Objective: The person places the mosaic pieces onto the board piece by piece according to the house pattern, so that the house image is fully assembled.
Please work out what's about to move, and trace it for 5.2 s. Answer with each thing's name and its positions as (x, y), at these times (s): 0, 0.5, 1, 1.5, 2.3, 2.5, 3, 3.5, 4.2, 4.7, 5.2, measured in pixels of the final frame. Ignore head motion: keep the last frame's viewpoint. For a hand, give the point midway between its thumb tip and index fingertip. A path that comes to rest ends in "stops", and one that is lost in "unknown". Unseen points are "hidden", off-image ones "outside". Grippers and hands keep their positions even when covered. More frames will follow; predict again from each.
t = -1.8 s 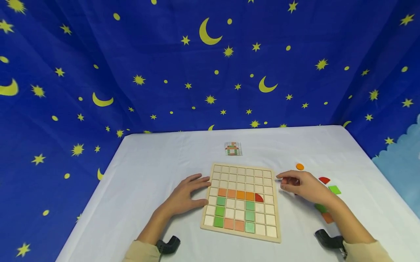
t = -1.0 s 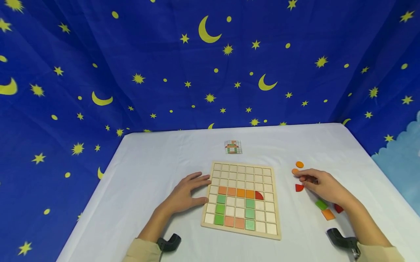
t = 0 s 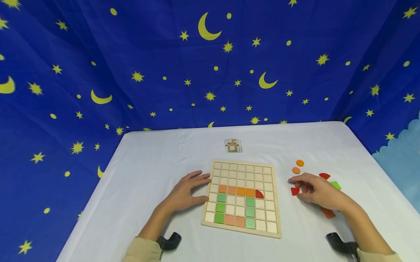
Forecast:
red quarter-circle tile: (295, 191) (290, 189) (287, 188) (287, 189) (282, 187) (278, 186) (267, 183) (252, 179) (237, 179) (230, 180) (223, 181)
right hand: (291, 190) (290, 188) (286, 188) (285, 190) (280, 188) (277, 187) (265, 184) (251, 181) (235, 181) (227, 182) (220, 182)

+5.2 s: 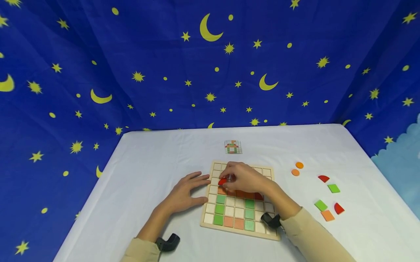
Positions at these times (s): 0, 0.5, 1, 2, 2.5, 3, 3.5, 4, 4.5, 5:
red quarter-circle tile: (222, 183) (214, 185) (213, 189) stops
right hand: (220, 183) (212, 187) (212, 190) (228, 182) (246, 182) (265, 183) (279, 183) (293, 186) (313, 196) (316, 204)

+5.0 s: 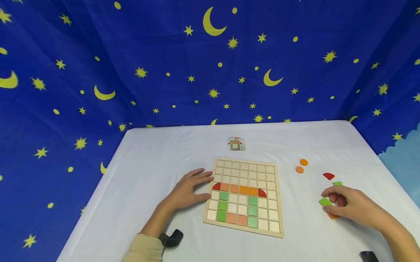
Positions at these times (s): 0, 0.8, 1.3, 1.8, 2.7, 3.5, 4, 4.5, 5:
green square tile: (325, 202) (320, 201) (310, 198) (297, 193) (273, 182) (256, 178) (248, 178) (244, 182) (244, 181)
right hand: (320, 203) (317, 203) (306, 200) (294, 194) (271, 183) (253, 179) (244, 180) (240, 184) (242, 181)

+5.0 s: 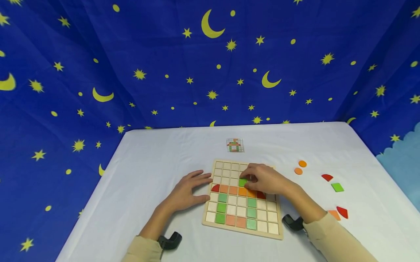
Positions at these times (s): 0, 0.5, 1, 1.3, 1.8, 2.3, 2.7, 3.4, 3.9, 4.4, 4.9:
green square tile: (337, 187) (337, 187) (337, 187) (337, 187) (337, 187) (337, 187) (331, 186) (305, 180) (289, 177) (276, 176) (259, 175)
right hand: (241, 183) (257, 176) (286, 172) (305, 176) (332, 181) (335, 188) (328, 187) (303, 182) (287, 178) (274, 176) (256, 176)

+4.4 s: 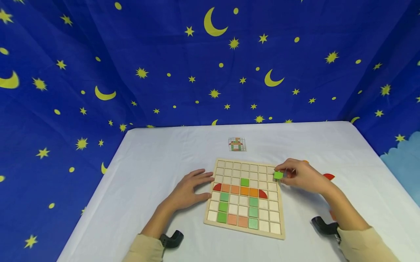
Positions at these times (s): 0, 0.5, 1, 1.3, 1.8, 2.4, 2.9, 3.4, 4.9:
green square tile: (278, 175) (261, 175) (248, 175) (243, 175) (236, 179) stops
right hand: (277, 176) (258, 175) (245, 174) (240, 175) (233, 180) (232, 182) (237, 178) (261, 171) (325, 173)

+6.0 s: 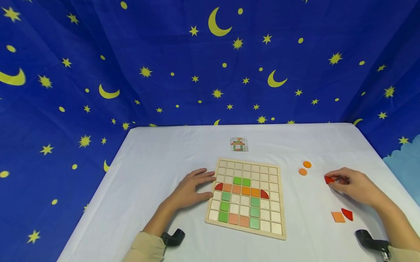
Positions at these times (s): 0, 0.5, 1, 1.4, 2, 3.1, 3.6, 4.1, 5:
red quarter-circle tile: (329, 180) (321, 176) (307, 175) (298, 175) (287, 176) (263, 178) (256, 183) stops
right hand: (325, 182) (318, 178) (304, 176) (296, 176) (285, 177) (260, 179) (252, 183) (252, 183) (284, 186)

